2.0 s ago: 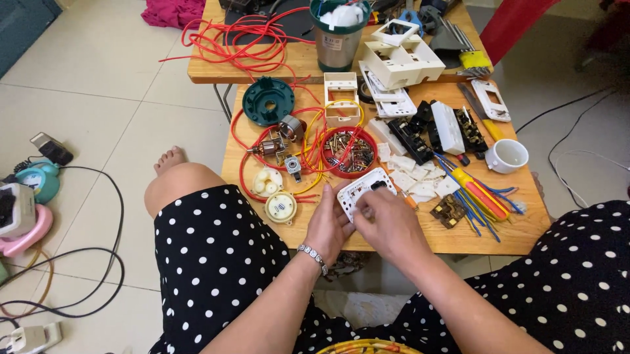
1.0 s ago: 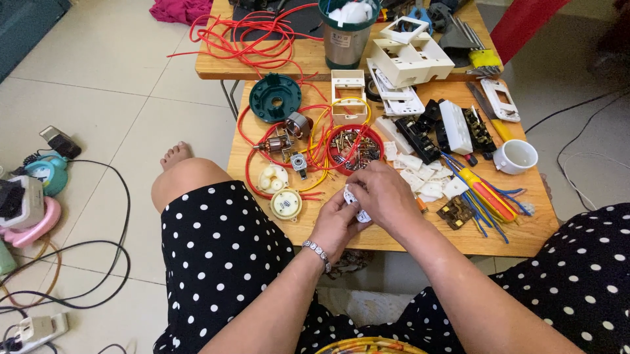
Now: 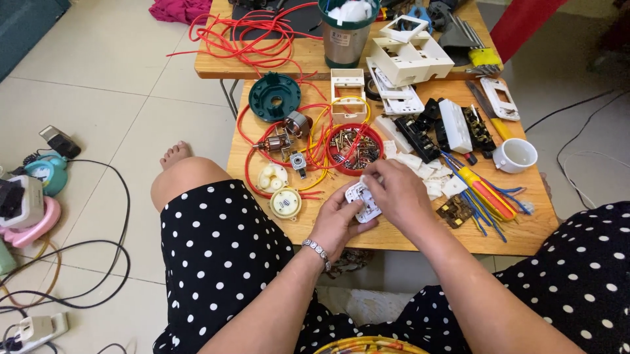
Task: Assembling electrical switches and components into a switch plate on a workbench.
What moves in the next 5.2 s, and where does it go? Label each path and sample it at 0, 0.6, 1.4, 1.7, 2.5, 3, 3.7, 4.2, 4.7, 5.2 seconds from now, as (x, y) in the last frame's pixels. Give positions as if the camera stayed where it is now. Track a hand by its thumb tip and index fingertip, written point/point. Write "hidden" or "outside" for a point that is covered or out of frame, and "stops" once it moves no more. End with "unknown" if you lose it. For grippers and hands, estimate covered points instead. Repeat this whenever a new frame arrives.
small white cotton wad: hidden hidden hidden (380, 175) (389, 172) (385, 174) (379, 176) (387, 177) (394, 179) (402, 180)
left hand: (362, 203)/(359, 185) (363, 204)/(356, 184) (366, 205)/(360, 186) (371, 206)/(363, 189) (372, 210)/(366, 185) (373, 221)/(364, 186) (372, 223)/(361, 183) (372, 222)/(361, 182) (370, 223)/(361, 185) (366, 214)/(353, 182)
right hand: (368, 184)/(366, 177) (362, 188)/(360, 182) (373, 186)/(372, 180) (385, 176)/(383, 171) (391, 180)/(395, 174) (367, 182)/(371, 176) (365, 181)/(367, 180) (363, 190)/(362, 188) (363, 191)/(364, 192) (405, 188)/(410, 179)

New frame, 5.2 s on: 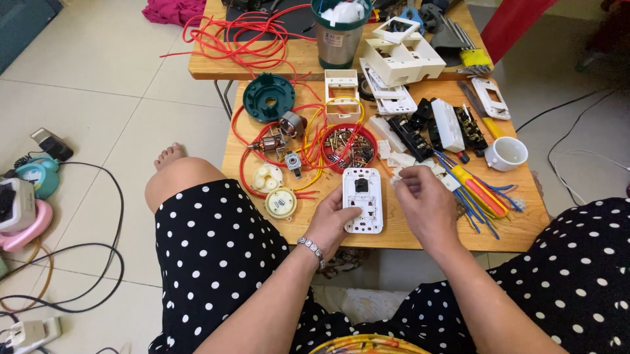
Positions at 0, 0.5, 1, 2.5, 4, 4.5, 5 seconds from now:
small white cotton wad: (396, 179) hidden hidden hidden (376, 171) hidden hidden
right hand: (399, 187)/(403, 179) (374, 196)/(373, 191) (374, 189)/(375, 184) (381, 181)/(381, 177) (384, 174)/(380, 171) (370, 169)/(365, 169) (370, 169)/(367, 170)

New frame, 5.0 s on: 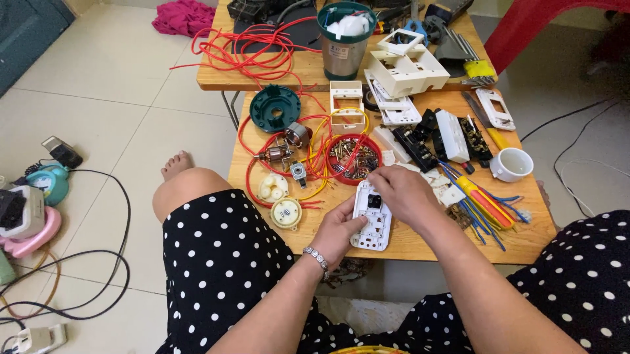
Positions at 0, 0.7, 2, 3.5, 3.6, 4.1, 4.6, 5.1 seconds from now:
white switch plate with black module: (372, 215) (362, 214) (363, 216) (357, 212) (357, 212) (358, 209) stops
small white cotton wad: hidden (369, 182) (369, 187) (380, 227) (380, 228) (387, 220) (387, 191) hidden
left hand: (367, 221)/(360, 194) (365, 214)/(360, 197) (365, 214)/(363, 203) (356, 208)/(354, 198) (356, 208)/(354, 198) (362, 209)/(357, 198) stops
right hand: (374, 178)/(371, 179) (375, 186)/(372, 181) (376, 193)/(378, 187) (386, 231)/(389, 228) (385, 231)/(389, 227) (391, 227)/(391, 224) (393, 196)/(393, 193) (375, 196)/(379, 191)

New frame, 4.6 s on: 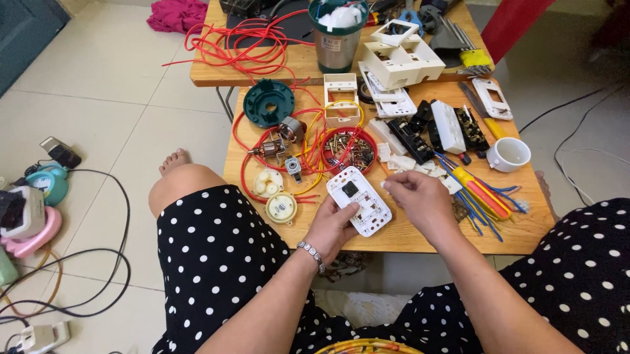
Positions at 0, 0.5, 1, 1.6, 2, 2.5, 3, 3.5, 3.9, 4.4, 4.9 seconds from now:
white switch plate with black module: (358, 202) (358, 201) (363, 203) (362, 204) (356, 196) (354, 193) stops
right hand: (389, 189)/(389, 186) (371, 189)/(375, 183) (367, 184)/(368, 178) (371, 187)/(374, 183) (389, 200)/(389, 194) (389, 189)/(391, 184) (382, 205)/(379, 195) (395, 188)/(396, 183) (378, 195)/(379, 191) (382, 199)/(383, 195) (385, 191)/(391, 184)

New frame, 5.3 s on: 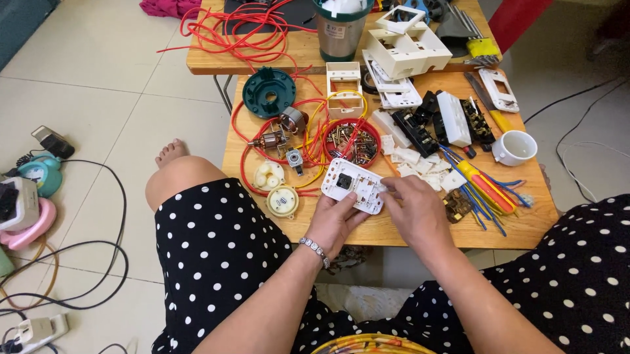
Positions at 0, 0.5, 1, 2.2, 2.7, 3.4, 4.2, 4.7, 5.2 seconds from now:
small white cotton wad: (389, 182) (391, 183) (394, 183) (384, 195) hidden hidden hidden hidden (403, 174)
right hand: (384, 197)/(383, 184) (382, 195)/(385, 192) (398, 185)/(403, 178) (385, 197)/(386, 199) (375, 207)/(377, 208) (375, 206)/(378, 208) (379, 203)/(380, 199) (378, 215)/(378, 212) (407, 179)/(411, 175)

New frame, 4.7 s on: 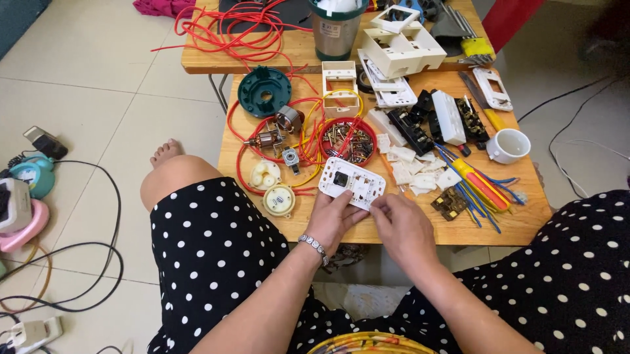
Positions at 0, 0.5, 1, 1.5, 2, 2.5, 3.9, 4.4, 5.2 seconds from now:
white switch plate with black module: (351, 184) (356, 192) (372, 202) (367, 194) (363, 193) (378, 204) (369, 200) (369, 201) (374, 203)
small white cotton wad: hidden (399, 171) (396, 178) (394, 185) hidden hidden hidden hidden hidden
left hand: (349, 190)/(344, 185) (361, 199)/(356, 184) (376, 209)/(367, 182) (367, 198)/(355, 186) (363, 204)/(345, 182) (376, 218)/(362, 188) (362, 210)/(355, 192) (369, 212)/(358, 195) (370, 215)/(356, 191)
right hand: (374, 213)/(375, 210) (403, 176)/(407, 172) (394, 184)/(394, 177) (398, 192)/(397, 185) (392, 196)/(391, 190) (378, 188)/(377, 181) (353, 201)/(353, 201) (354, 195)/(355, 193) (382, 189)/(384, 187)

